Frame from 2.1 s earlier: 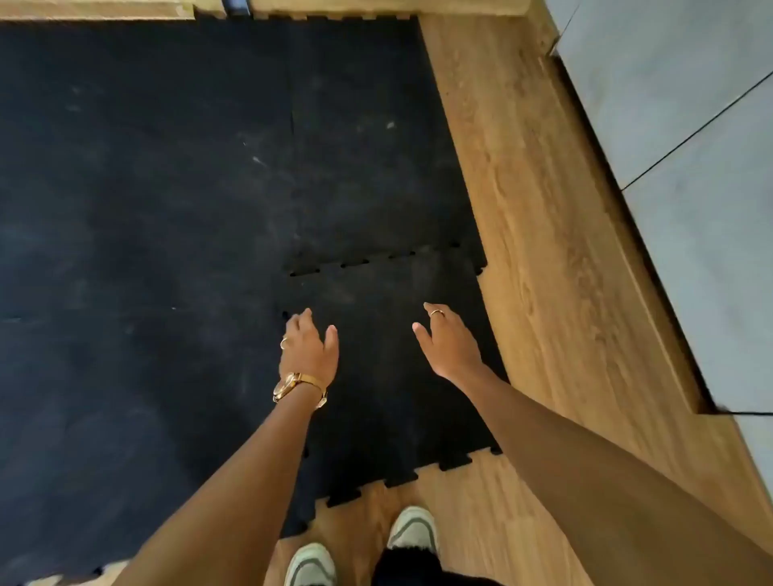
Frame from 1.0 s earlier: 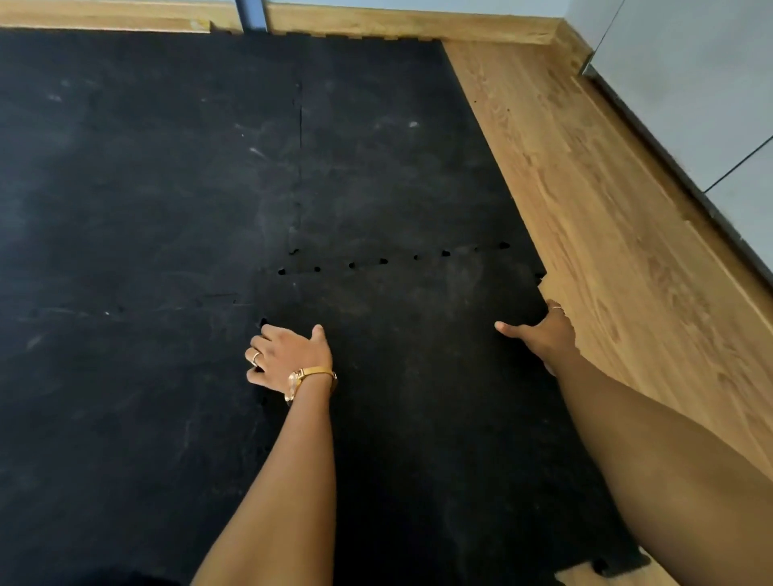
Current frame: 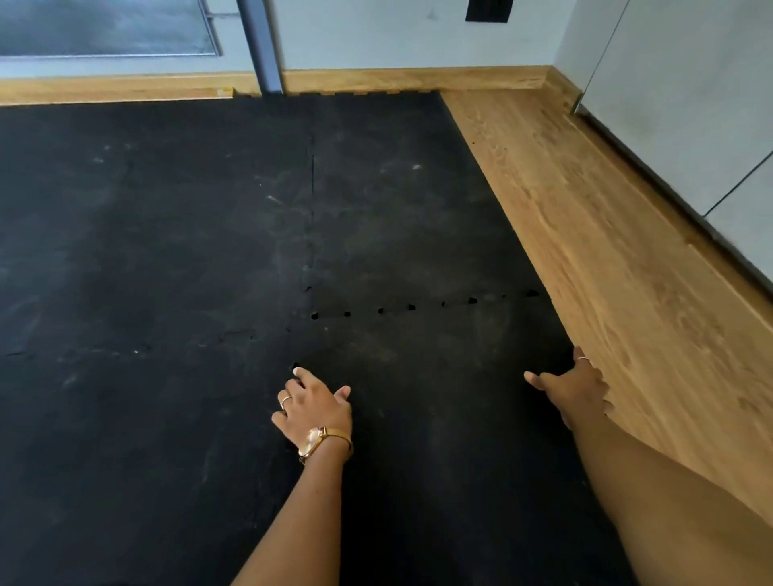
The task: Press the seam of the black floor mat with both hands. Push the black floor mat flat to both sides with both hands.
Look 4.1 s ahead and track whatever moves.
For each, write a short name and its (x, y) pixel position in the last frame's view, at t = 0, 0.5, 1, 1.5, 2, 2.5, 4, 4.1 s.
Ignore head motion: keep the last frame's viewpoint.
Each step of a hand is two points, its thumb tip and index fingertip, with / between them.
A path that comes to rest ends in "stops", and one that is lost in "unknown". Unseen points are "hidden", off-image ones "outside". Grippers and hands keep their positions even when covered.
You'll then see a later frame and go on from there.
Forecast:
left hand: (343, 384)/(292, 368) (350, 387)/(304, 371) (377, 372)/(347, 310) (375, 381)/(352, 316) (372, 388)/(353, 317) (378, 394)/(360, 321) (401, 388)/(375, 315) (400, 391)/(375, 315)
right hand: (530, 378)/(579, 352) (524, 372)/(565, 342) (415, 347)/(436, 294) (418, 350)/(439, 297) (420, 352)/(436, 296) (432, 357)/(447, 306) (423, 371)/(440, 310) (420, 375)/(440, 309)

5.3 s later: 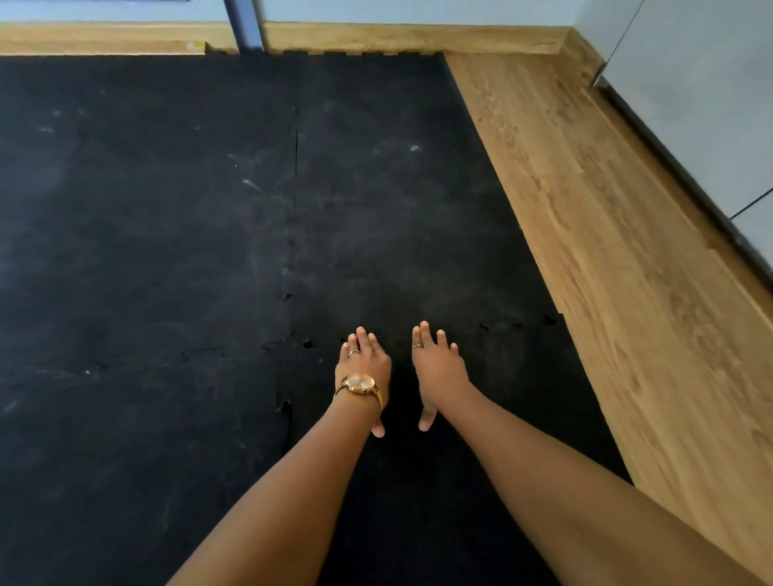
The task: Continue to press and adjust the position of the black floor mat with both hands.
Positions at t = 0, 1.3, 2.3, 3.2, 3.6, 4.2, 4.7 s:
black interlocking floor mat tile: (447, 471) (456, 467) (445, 484) (455, 519) (449, 529) stops
left hand: (377, 426)/(370, 329) (494, 411)/(500, 328) (328, 452)/(306, 341) (316, 464)/(301, 408) outside/(317, 464) outside/(305, 531) outside/(308, 545)
right hand: (426, 418)/(421, 324) (540, 415)/(534, 318) (336, 468)/(342, 354) (332, 535)/(336, 409) outside/(346, 476) outside/(340, 573) outside/(340, 563)

